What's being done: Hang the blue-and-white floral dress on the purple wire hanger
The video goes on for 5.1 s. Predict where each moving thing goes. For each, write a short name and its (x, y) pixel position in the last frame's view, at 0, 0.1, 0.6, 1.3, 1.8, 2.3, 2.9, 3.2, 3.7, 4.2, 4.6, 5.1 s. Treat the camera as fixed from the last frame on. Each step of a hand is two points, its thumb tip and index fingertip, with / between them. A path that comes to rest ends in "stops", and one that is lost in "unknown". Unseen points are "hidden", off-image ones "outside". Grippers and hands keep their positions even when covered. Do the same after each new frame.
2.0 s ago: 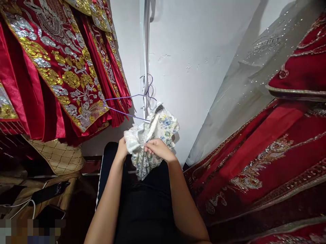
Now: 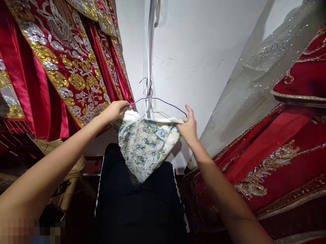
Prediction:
blue-and-white floral dress: (147, 146) (149, 144) (151, 143) (151, 137) (127, 182) (123, 152) (146, 139) (147, 140) (145, 136) (147, 136) (144, 135) (145, 142)
purple wire hanger: (153, 108) (152, 107) (153, 105) (151, 101) (135, 116) (116, 119) (147, 98) (146, 108) stops
left hand: (127, 110)/(130, 109) (128, 109)/(130, 108) (125, 103)/(127, 102) (130, 99)/(129, 105) (146, 111)/(147, 115) (120, 104)/(116, 99) (136, 128)/(132, 125) (135, 131)/(135, 138) (135, 138)/(136, 143) (145, 155)/(145, 151) (150, 157)/(151, 159) (147, 112)/(149, 111)
right hand: (175, 124)/(179, 110) (179, 122)/(179, 114) (179, 117)/(177, 121) (186, 109)/(179, 114) (163, 187)/(147, 166) (159, 121)/(156, 124) (189, 103)/(186, 105) (185, 124)/(181, 124) (141, 148)/(141, 154) (144, 154)/(144, 159) (149, 113)/(147, 117) (151, 111)/(149, 116)

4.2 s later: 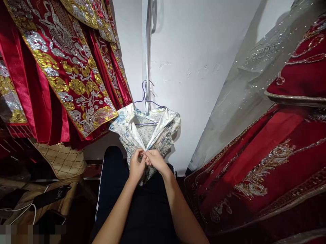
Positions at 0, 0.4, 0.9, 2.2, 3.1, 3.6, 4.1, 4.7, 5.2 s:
blue-and-white floral dress: (147, 137) (144, 136) (145, 143) (145, 142) (143, 155) (142, 150) (141, 150) (148, 138) (147, 136)
purple wire hanger: (146, 110) (146, 110) (146, 110) (146, 110) (146, 110) (146, 110) (150, 111) (147, 104) (143, 101)
left hand: (145, 156)/(145, 152) (150, 158)/(151, 159) (147, 113)/(148, 112) (123, 141)/(124, 140) (130, 163)/(122, 164) (120, 141)/(111, 143) (122, 116)/(129, 109) (124, 106)/(123, 105) (122, 105)/(122, 106)
right hand: (145, 154)/(145, 160) (149, 115)/(146, 118) (150, 113)/(149, 118) (148, 141)/(145, 145) (157, 120)/(153, 117) (162, 124)/(162, 126) (162, 130)/(158, 119) unknown

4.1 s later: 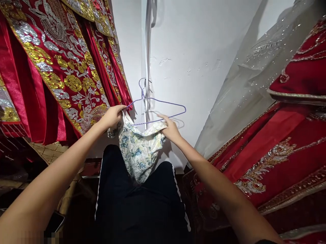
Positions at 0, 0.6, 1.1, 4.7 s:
blue-and-white floral dress: (140, 149) (147, 137) (146, 136) (141, 140)
purple wire hanger: (150, 110) (146, 103) (143, 99) (150, 108)
smartphone with light-colored edge: (56, 222) (56, 222) (56, 222) (74, 213)
left hand: (120, 115)/(128, 107) (122, 105)/(122, 104) (120, 104)/(121, 104) (87, 194)/(77, 187)

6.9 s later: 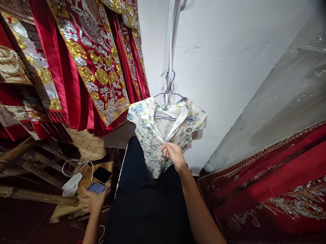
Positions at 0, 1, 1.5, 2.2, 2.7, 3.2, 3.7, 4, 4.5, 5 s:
blue-and-white floral dress: (163, 133) (163, 133) (162, 134) (162, 134) (164, 129) (163, 131) (164, 137) (163, 136) (166, 134) (167, 158)
smartphone with light-colored edge: (97, 190) (105, 179) (114, 174) (104, 175) (113, 175) stops
left hand: (111, 180)/(86, 184) (112, 186)/(99, 172) (117, 183)/(109, 166) (112, 177)/(97, 173) (160, 150)/(162, 145) (165, 149)/(163, 152) (171, 106)/(172, 107) (163, 104)/(162, 106) (132, 133)/(132, 137) (171, 137)/(173, 139)
right hand: (164, 143)/(163, 150) (165, 143)/(163, 150) (166, 143)/(164, 149) (167, 142)/(165, 150) (164, 144)/(163, 150) (170, 104)/(169, 107) (174, 105)/(172, 111) (169, 117)/(168, 124) (165, 140)/(165, 145) (181, 129)/(169, 141)

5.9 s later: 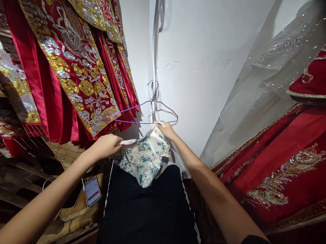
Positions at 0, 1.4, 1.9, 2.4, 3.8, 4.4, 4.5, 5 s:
blue-and-white floral dress: (144, 157) (149, 148) (160, 142) (157, 140) (143, 137) (148, 144) (146, 145) (148, 138)
purple wire hanger: (149, 113) (161, 114) (156, 106) (155, 105) (142, 97) (153, 113) stops
left hand: (122, 147)/(118, 150) (138, 108)/(142, 105) (135, 105)/(131, 106) (136, 103)/(132, 108) (122, 138)/(131, 136) (135, 152)/(136, 149) (135, 153)/(136, 149) (145, 163)/(137, 151)
right hand: (158, 124)/(156, 124) (169, 137)/(171, 120) unknown

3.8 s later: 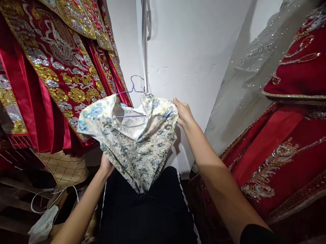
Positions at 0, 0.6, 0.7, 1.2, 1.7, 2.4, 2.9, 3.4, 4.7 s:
blue-and-white floral dress: (138, 141) (143, 148) (141, 149) (143, 142) (144, 142) (143, 143) (148, 157) (158, 169) (149, 148)
purple wire hanger: (132, 103) (143, 118) (143, 118) (143, 118) (143, 118) (143, 118) (143, 118) (143, 118) (148, 112)
left hand: (117, 143)/(125, 141) (131, 157)/(131, 154) (130, 157)/(132, 154) (142, 167)/(133, 156) (146, 168)/(148, 169) (108, 115)/(111, 115) (135, 143)/(137, 144) unknown
right hand: (174, 95)/(173, 105) (158, 153)/(156, 156) (144, 161)/(144, 167) (146, 165)/(148, 173) (151, 117)/(150, 119) (147, 143)/(146, 148) (148, 144)/(145, 153) (155, 150)/(158, 150) (177, 124)/(179, 113)

